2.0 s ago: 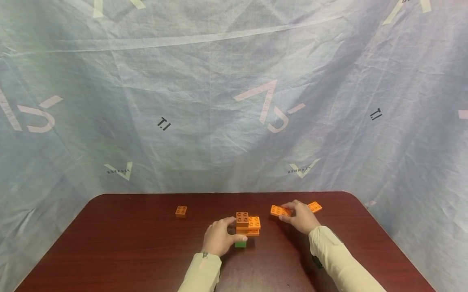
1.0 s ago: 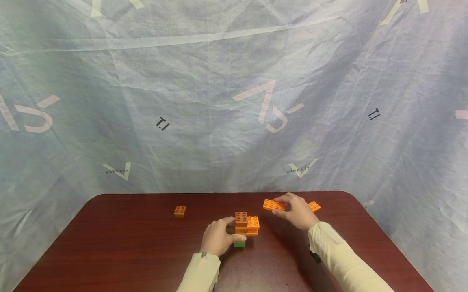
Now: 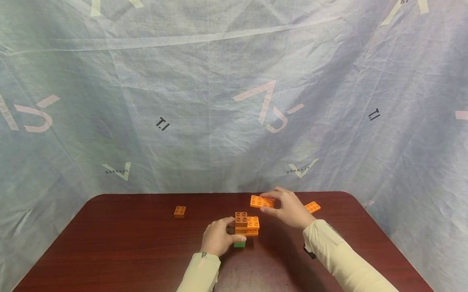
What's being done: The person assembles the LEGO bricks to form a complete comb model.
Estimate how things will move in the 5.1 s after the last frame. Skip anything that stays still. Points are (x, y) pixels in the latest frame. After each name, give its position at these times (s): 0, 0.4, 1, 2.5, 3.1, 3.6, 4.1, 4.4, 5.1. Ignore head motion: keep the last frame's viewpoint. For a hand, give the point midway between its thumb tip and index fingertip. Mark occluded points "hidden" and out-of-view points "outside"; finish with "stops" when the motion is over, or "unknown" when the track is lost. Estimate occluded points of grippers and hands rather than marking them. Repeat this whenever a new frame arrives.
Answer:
orange 2x4 LEGO plate: (263, 202) (258, 202) (251, 207) (247, 215) stops
right hand: (261, 203) (256, 203) (249, 209) (246, 218) (245, 218) (240, 220) stops

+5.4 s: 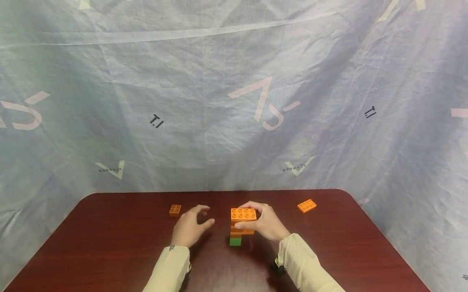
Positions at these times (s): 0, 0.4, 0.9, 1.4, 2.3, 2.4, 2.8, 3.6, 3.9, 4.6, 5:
brown 2x2 LEGO brick: (175, 210) (175, 210) (176, 210) (175, 210) (178, 210) (179, 209) (183, 205) (199, 195) (211, 194) (232, 201) (236, 207)
left hand: (212, 216) (191, 207) (177, 205) (173, 211) (176, 213) (177, 211) (182, 206) (198, 197) (211, 196) (233, 203) (238, 208)

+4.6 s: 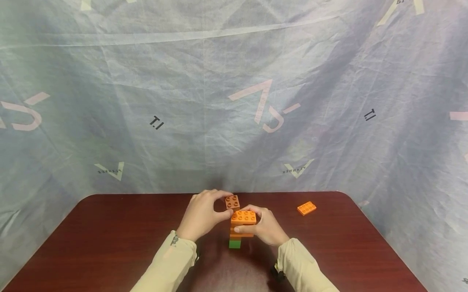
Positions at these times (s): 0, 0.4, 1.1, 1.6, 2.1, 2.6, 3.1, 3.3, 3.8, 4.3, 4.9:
brown 2x2 LEGO brick: (232, 203) (235, 209) (236, 211) stops
left hand: (233, 204) (238, 210) (238, 213) (239, 213) (239, 214) (239, 216) (241, 215) stops

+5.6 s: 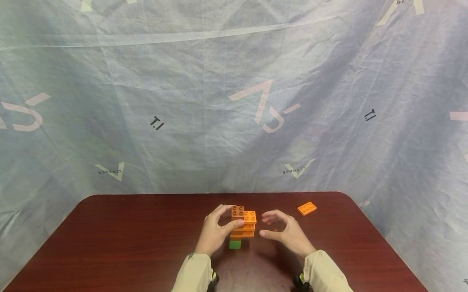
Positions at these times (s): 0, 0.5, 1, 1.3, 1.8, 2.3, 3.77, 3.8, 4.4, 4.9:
orange 2x4 LEGO plate: (307, 208) (307, 208) (307, 208) (307, 208) (307, 208) (307, 209) (306, 213) (306, 213) (297, 211) (290, 209)
right hand: (261, 225) (272, 225) (283, 224) (290, 222) (303, 217) (310, 211) (307, 216) (307, 216) (296, 212) (289, 210)

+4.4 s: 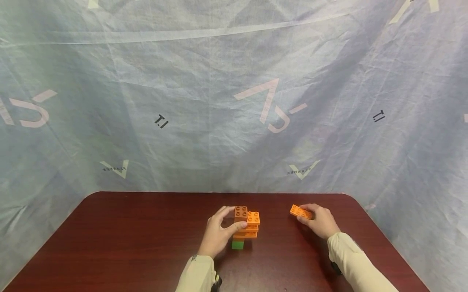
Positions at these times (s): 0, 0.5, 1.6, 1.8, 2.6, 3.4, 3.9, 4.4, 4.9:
orange 2x4 LEGO plate: (301, 213) (295, 211) (281, 207) (274, 206) (254, 206) (248, 210) stops
right hand: (300, 214) (293, 212) (277, 207) (271, 206) (250, 206) (244, 211) stops

